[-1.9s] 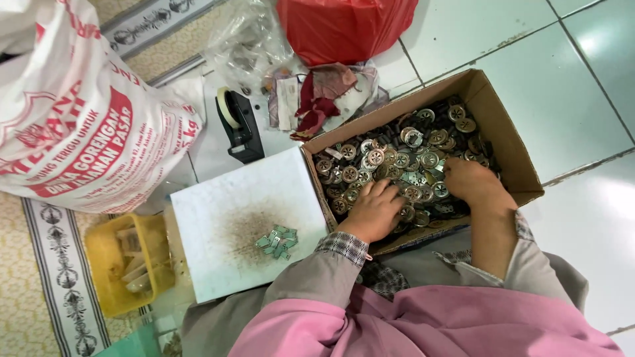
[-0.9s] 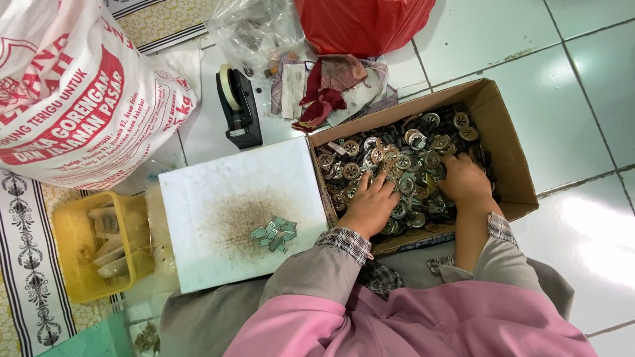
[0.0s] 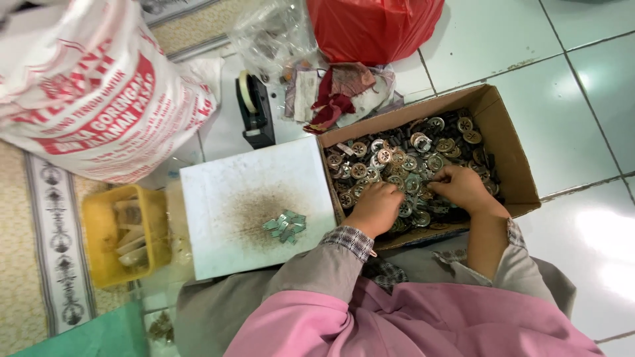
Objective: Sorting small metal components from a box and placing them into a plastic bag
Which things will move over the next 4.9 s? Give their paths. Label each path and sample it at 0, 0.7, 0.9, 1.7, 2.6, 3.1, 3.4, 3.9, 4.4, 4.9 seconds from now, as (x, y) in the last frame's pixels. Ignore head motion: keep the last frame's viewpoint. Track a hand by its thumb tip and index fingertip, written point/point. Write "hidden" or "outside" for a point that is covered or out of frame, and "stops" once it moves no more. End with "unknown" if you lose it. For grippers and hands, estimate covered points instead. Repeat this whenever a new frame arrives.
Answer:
small flat metal clip: hidden (383, 202) (380, 204) (360, 210) (306, 219) hidden hidden hidden hidden hidden
small flat metal clip: hidden (393, 194) (396, 193) (388, 201) (323, 220) hidden hidden hidden hidden hidden
left hand: (397, 203)/(400, 198) (381, 206)/(381, 202) (377, 209)/(376, 204) (361, 215)/(360, 210) (300, 220)/(299, 214) (421, 199)/(423, 195) (405, 202)/(408, 194) (410, 199)/(410, 188) (404, 194)/(401, 194) (403, 195)/(402, 194)
right hand: (433, 185)/(436, 183) (396, 199)/(392, 200) (402, 197)/(398, 196) (396, 208)/(396, 198) (334, 227)/(327, 221) (479, 169)/(474, 159) (459, 176)/(458, 166) (442, 177)/(440, 172) (444, 173)/(440, 168) (438, 183)/(441, 173)

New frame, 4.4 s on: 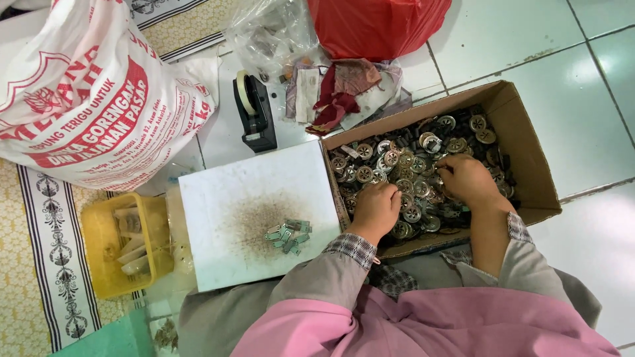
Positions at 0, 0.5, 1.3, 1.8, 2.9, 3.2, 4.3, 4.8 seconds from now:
small flat metal clip: hidden hidden (371, 228) (284, 222) hidden hidden hidden hidden
small flat metal clip: hidden hidden (407, 181) (301, 220) hidden hidden hidden hidden
left hand: (400, 194)/(397, 193) (399, 195)/(399, 193) (368, 232)/(367, 231) (284, 225)/(280, 225) (402, 199)/(410, 193) (397, 196)/(405, 189) stops
right hand: (442, 171)/(438, 164) (436, 181)/(439, 169) (412, 188)/(412, 176) (311, 223)/(302, 212) (465, 188)/(463, 170) (468, 172)/(461, 160) (477, 179)/(481, 177) (479, 186)/(477, 179)

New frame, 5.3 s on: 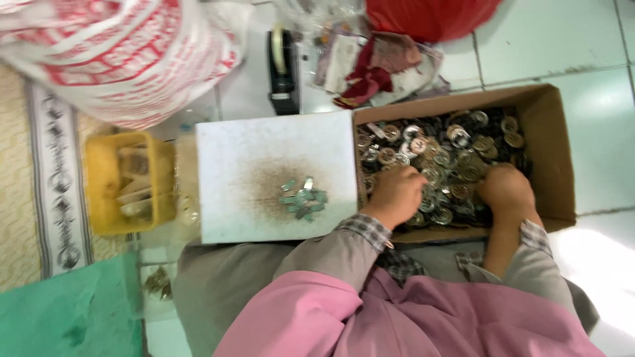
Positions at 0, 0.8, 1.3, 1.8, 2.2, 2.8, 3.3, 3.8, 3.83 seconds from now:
small flat metal clip: hidden (348, 209) (299, 198) hidden hidden hidden hidden hidden hidden
left hand: (416, 186)/(425, 184) (318, 226)/(316, 201) (274, 194)/(282, 189) (274, 196)/(277, 187) (369, 229)/(373, 226) (400, 219)/(404, 214) (399, 217)/(404, 211) (407, 206)/(405, 204) (408, 204)/(407, 201)
right hand: (486, 188)/(492, 182) (350, 215)/(349, 209) (306, 197)/(297, 195) (385, 178)/(378, 172) (525, 186)/(525, 177) (505, 181)/(506, 172) (499, 181)/(502, 173) (480, 184)/(480, 181) (471, 187)/(472, 183)

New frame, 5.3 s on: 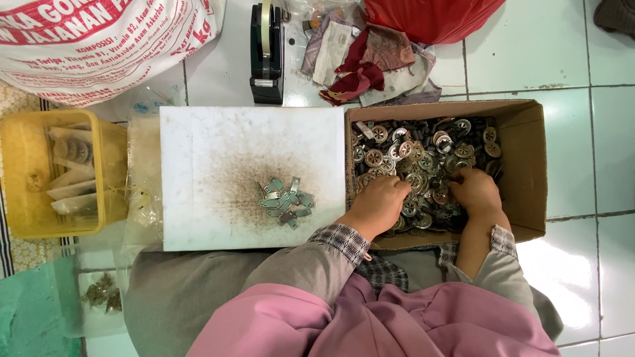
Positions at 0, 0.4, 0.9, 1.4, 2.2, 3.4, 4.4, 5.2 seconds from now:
left hand: (402, 191)/(404, 190) (404, 192)/(404, 191) (397, 196)/(398, 201) (396, 196)/(397, 204) (388, 227)/(395, 224) (264, 191)/(269, 183) (181, 341)/(173, 320) (175, 319)/(174, 300)
right hand: (454, 187)/(455, 179) (445, 192)/(450, 183) (462, 188)/(464, 177) (445, 186)/(451, 180) (435, 181)/(435, 174) (338, 180)/(330, 175) (249, 258)/(236, 244) (167, 230)/(177, 219)

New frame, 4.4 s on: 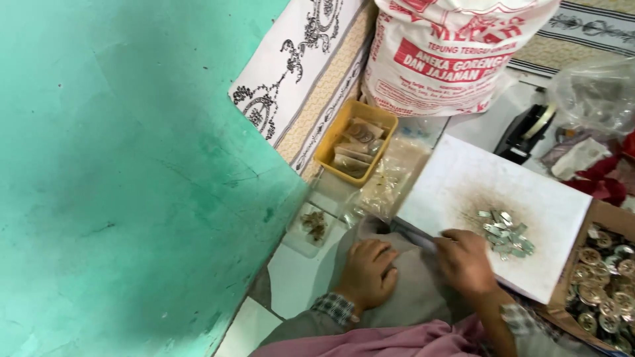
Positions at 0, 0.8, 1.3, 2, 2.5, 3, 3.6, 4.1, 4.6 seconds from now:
small clear plastic bag: hidden (395, 178) (382, 225) (438, 297) (468, 314) (488, 319) (520, 332) (521, 330) (559, 307)
left hand: (394, 269)/(397, 252) (377, 260)/(383, 247) (388, 260)/(386, 253) (415, 253)/(410, 250) (454, 264)/(450, 262) (458, 253)/(459, 259) (511, 322)/(508, 302) (509, 318)/(514, 301) (518, 328)/(530, 291)
right hand: (437, 256)/(438, 239) (370, 213)/(380, 209) (392, 274)/(388, 264) outside/(462, 352) (520, 301)/(513, 283) (511, 307)/(508, 307) (541, 319)/(540, 309) (551, 316)/(547, 295) (533, 355)/(540, 332)

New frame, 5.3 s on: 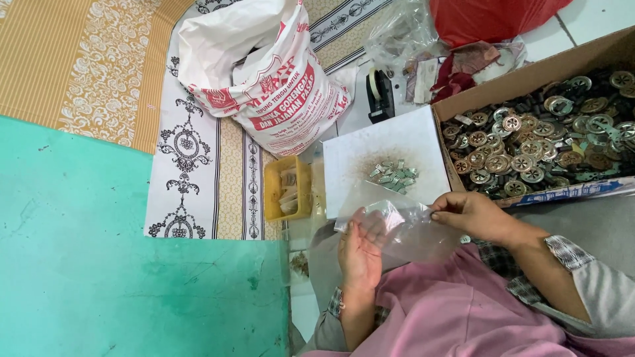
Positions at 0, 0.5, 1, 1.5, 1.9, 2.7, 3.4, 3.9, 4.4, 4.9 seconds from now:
small clear plastic bag: (402, 224) (410, 230) (395, 240) (404, 257) (376, 257) (361, 251) (315, 236) (344, 218) (337, 218) (327, 239)
small flat metal clip: hidden hidden hidden hidden hidden hidden (416, 171) (374, 194) (380, 176) hidden
left hand: (350, 223)/(360, 207) (350, 225)/(357, 215) (400, 246)/(403, 239) (397, 262)/(401, 248) (365, 270)/(365, 250) (348, 264)/(348, 250) (300, 249)/(297, 229) (332, 226)/(334, 208) (324, 227)/(324, 208) (318, 244)/(315, 225)
right hand: (436, 220)/(431, 218) (435, 220)/(430, 216) (416, 243)/(402, 223) (412, 255)/(403, 242) (396, 277)/(391, 265) (420, 177)/(422, 164) (422, 178)/(422, 173) (384, 199)/(379, 196) (383, 176)/(375, 174) (408, 192)/(405, 182)

